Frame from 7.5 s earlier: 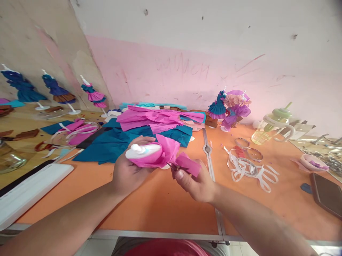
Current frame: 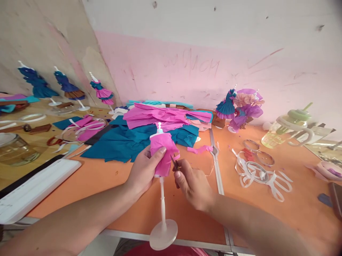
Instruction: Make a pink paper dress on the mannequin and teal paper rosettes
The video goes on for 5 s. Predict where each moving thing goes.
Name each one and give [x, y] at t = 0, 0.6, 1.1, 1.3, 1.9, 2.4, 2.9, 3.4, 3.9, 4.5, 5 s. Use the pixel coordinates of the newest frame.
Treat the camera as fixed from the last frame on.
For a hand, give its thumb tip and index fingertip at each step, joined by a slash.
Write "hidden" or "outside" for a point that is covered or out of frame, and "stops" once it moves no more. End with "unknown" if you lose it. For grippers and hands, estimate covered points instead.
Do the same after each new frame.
white mannequin with pink paper bodice: [161, 159] [160, 160] [164, 163] [165, 164] [163, 157] [171, 164] [176, 169] [185, 152] [186, 166] [191, 154] [184, 152]
yellow-handled thread snips: [176, 167] [178, 167] [178, 160] [179, 158] [211, 141] [217, 152] stops
white double-sided tape roll: [256, 172] [256, 172] [256, 172] [256, 172] [256, 172] [256, 172] [256, 172] [256, 172] [256, 172] [260, 163] [282, 138]
curled white tape backing strip: [243, 169] [243, 169] [243, 169] [243, 169] [243, 169] [243, 169] [243, 169] [243, 169] [243, 169] [243, 169] [248, 151]
left hand: [165, 147]/[165, 149] [165, 148]/[168, 150] [169, 152]/[172, 153] [170, 153]/[173, 151] [168, 145]/[169, 147] [178, 153]/[179, 154] [184, 165]/[185, 152] [187, 162]/[187, 152] [179, 171]/[188, 161] [185, 163]/[195, 152] [190, 175]/[204, 170]
right hand: [176, 170]/[176, 172] [181, 167]/[176, 176] [178, 165]/[175, 174] [178, 164]/[174, 168] [209, 144]/[213, 144] [184, 148]/[182, 154] [187, 150]/[182, 150] [197, 150]/[194, 150] [258, 158]/[259, 158] [261, 156]/[263, 157] [284, 145]/[287, 144]

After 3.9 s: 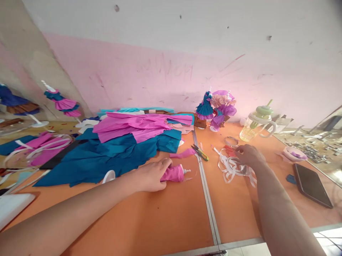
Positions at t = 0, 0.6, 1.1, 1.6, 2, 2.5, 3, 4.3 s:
white mannequin with pink paper bodice: [169, 174] [171, 160] [164, 159] stops
white double-sided tape roll: [239, 166] [238, 157] [251, 133] [196, 168] [194, 182] [192, 184] [188, 181] [172, 171]
curled white tape backing strip: [226, 164] [226, 164] [227, 148] [220, 154] stops
left hand: [162, 180]/[171, 167] [167, 170]/[177, 157] [174, 182]/[186, 174] [189, 192]/[195, 175] [186, 189]/[189, 191] [188, 196]/[192, 192] [185, 186]/[189, 193] [182, 178]/[171, 154]
right hand: [236, 152]/[238, 152] [239, 151]/[241, 151] [254, 138]/[256, 137] [198, 183]/[191, 185] [205, 177]/[200, 171] [203, 182]/[200, 177] [200, 183]/[194, 176] [186, 184]/[191, 181]

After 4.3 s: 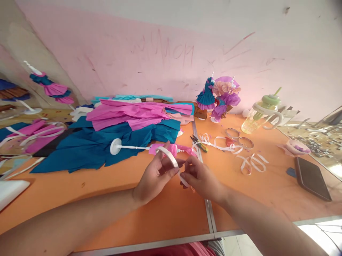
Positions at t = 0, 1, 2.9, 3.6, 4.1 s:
yellow-handled thread snips: [199, 144] [199, 144] [208, 149] [194, 173] [191, 175]
white double-sided tape roll: [167, 161] [176, 171] hidden [171, 166] [171, 168]
left hand: [178, 168]/[168, 144] [184, 179]/[185, 175] unknown
right hand: [182, 175]/[188, 172] [190, 171]/[189, 174] [213, 153]/[213, 152] [194, 161]/[200, 178] [191, 163]/[194, 181]

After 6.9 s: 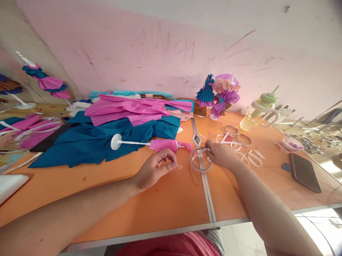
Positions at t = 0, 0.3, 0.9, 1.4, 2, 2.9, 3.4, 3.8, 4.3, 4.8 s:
white mannequin with pink paper bodice: [161, 145] [161, 145] [161, 145] [161, 145] [165, 149] [167, 161] stops
yellow-handled thread snips: [209, 150] [224, 142] stops
white double-sided tape roll: [201, 159] [217, 149] stops
right hand: [207, 150]/[208, 148] [223, 144]/[227, 133] [181, 171]/[179, 165] [189, 158]/[187, 158] [186, 169]/[183, 151] [179, 178]/[176, 170] [176, 182]/[170, 173] [176, 186]/[170, 173] [179, 176]/[173, 174] [180, 175]/[173, 173]

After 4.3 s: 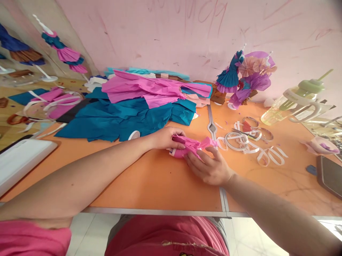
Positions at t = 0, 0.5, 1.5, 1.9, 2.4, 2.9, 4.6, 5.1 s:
white mannequin with pink paper bodice: [183, 146] [184, 147] [185, 151] [186, 151] [185, 148] [185, 147] hidden [184, 105]
left hand: [187, 148]/[184, 142] [185, 156]/[190, 145] [179, 151]/[183, 147] [178, 153]/[180, 155] [174, 152]/[176, 156] [186, 151]/[193, 142] unknown
right hand: [195, 163]/[189, 161] [196, 162]/[189, 159] [198, 158]/[192, 156] [196, 164]/[193, 163] [196, 160]/[190, 157] [195, 159]/[190, 157] [209, 146]/[215, 124] [202, 100]/[202, 91]

